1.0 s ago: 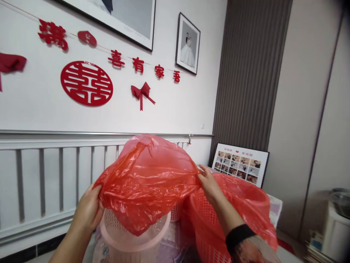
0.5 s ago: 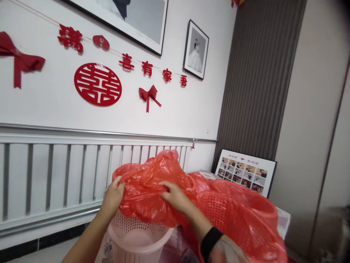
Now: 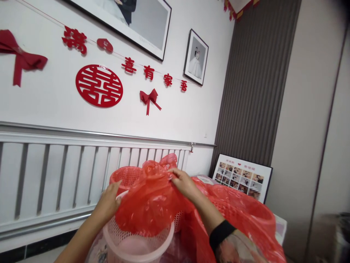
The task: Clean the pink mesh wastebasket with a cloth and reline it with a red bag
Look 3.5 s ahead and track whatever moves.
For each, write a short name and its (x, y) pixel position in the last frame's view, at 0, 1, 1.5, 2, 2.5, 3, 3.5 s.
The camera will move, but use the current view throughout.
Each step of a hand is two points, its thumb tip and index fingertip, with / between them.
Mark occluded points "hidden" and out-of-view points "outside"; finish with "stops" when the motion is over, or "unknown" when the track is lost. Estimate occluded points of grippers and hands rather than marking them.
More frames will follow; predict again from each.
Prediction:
red plastic bag: (150, 202) (140, 224) (139, 236) (137, 233) (137, 227) (137, 227) (135, 235)
left hand: (121, 194)/(123, 177) (114, 252)/(119, 256) unknown
right hand: (169, 177)/(165, 178) (169, 211)/(165, 200) (171, 215)/(173, 219) (157, 205)/(158, 205) (158, 194)/(160, 201) (155, 200)/(159, 204) (177, 216)/(176, 218)

